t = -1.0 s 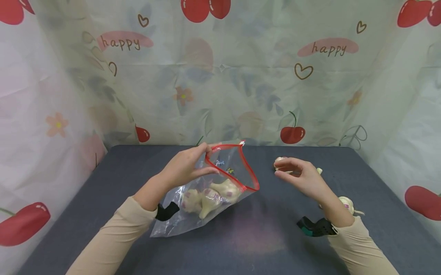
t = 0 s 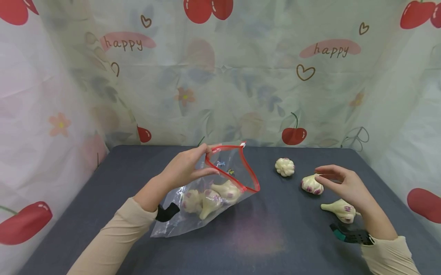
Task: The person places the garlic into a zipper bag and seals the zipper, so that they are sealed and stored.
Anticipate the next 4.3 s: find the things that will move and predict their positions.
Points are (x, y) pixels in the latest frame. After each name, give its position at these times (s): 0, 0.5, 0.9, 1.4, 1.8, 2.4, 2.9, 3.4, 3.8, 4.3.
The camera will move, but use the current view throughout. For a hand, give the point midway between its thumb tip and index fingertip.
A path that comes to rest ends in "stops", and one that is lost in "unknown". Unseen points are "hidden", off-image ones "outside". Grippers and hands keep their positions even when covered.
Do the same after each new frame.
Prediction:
long-stemmed garlic bulb: (342, 210) (342, 210) (342, 210) (343, 210) (343, 209) (339, 201) (332, 195) (322, 189) (313, 182) (307, 177)
right hand: (313, 173) (329, 180) (331, 188) (333, 196) (333, 197) (330, 189) (325, 183) (317, 178) (307, 174) (301, 169)

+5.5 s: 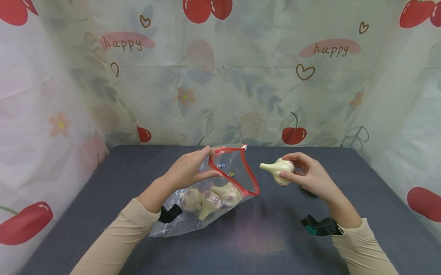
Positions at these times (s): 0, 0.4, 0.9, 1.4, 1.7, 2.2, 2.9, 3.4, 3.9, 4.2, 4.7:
long-stemmed garlic bulb: (280, 171) (275, 172) (265, 173) (258, 172) (252, 174) (242, 175) (236, 172) (206, 186) stops
right hand: (279, 165) (273, 165) (265, 167) (258, 166) (252, 168) (242, 170) (235, 169) (234, 173) (249, 170) (263, 168) (285, 164)

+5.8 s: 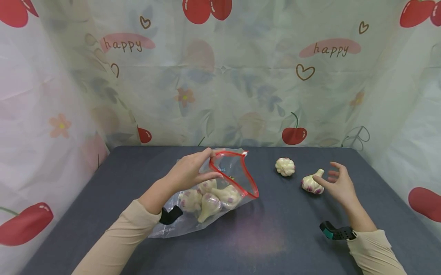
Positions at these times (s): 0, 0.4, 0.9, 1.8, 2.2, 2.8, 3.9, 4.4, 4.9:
purple-streaked garlic bulb: (312, 183) (312, 181) (313, 181) (311, 184) (310, 183) (308, 175) (291, 169) (282, 168) (274, 169)
right hand: (319, 167) (312, 173) (310, 174) (315, 172) (318, 171) (316, 164) (302, 159) (293, 158) (286, 159)

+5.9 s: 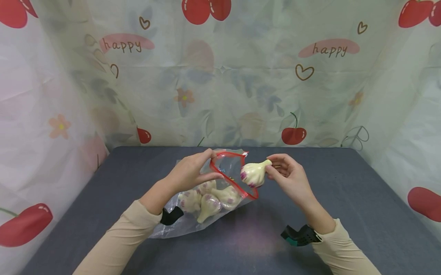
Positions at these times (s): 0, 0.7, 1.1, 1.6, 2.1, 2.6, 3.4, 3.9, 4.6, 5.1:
purple-streaked garlic bulb: (254, 173) (240, 175) (234, 175) (227, 178) (217, 185) stops
right hand: (265, 163) (250, 165) (244, 165) (238, 168) (237, 173) (251, 169) (282, 157) (285, 159) (283, 161) (282, 162)

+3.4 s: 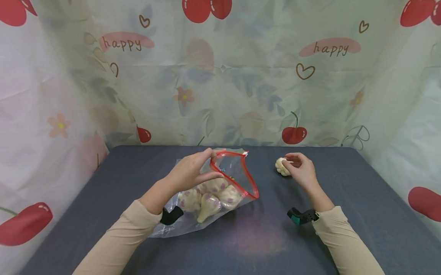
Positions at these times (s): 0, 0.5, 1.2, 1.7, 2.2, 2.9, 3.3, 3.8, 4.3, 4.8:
clear zipper bag with red seal: (209, 195) (210, 194) (209, 195) (209, 195) (209, 195) (209, 195) (209, 195) (209, 192) (207, 185) (207, 185)
long-stemmed garlic bulb: (202, 188) (202, 188) (202, 188) (202, 188) (202, 188) (202, 188) (202, 188) (200, 187) (196, 184) (191, 184)
purple-streaked garlic bulb: (217, 185) (217, 185) (217, 185) (217, 185) (217, 185) (217, 185) (217, 185) (215, 180) (209, 171) (206, 174)
round white garlic bulb: (283, 167) (284, 166) (284, 165) (284, 165) (286, 165) (287, 162) (285, 161) (282, 160) (281, 160) (277, 156)
left hand: (217, 169) (218, 169) (218, 170) (218, 169) (218, 169) (217, 169) (217, 170) (212, 164) (205, 154) (205, 154)

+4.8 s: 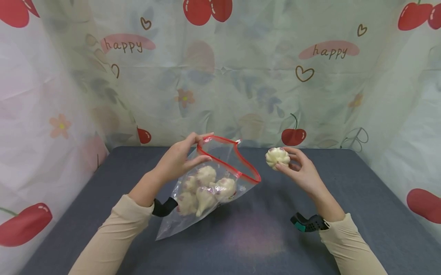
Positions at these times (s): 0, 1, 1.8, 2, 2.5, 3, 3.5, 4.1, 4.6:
clear zipper bag with red seal: (207, 186) (207, 187) (208, 187) (208, 187) (207, 188) (207, 189) (207, 190) (208, 191) (212, 199)
round white garlic bulb: (277, 157) (262, 157) (250, 160) (248, 161) (245, 163) (239, 163) (228, 173) hidden hidden
left hand: (206, 155) (209, 156) (211, 156) (211, 157) (210, 157) (213, 158) (213, 159) (214, 162) (230, 170)
right hand: (277, 155) (264, 156) (252, 160) (250, 160) (244, 162) (240, 163) (235, 163) (243, 166) (256, 159)

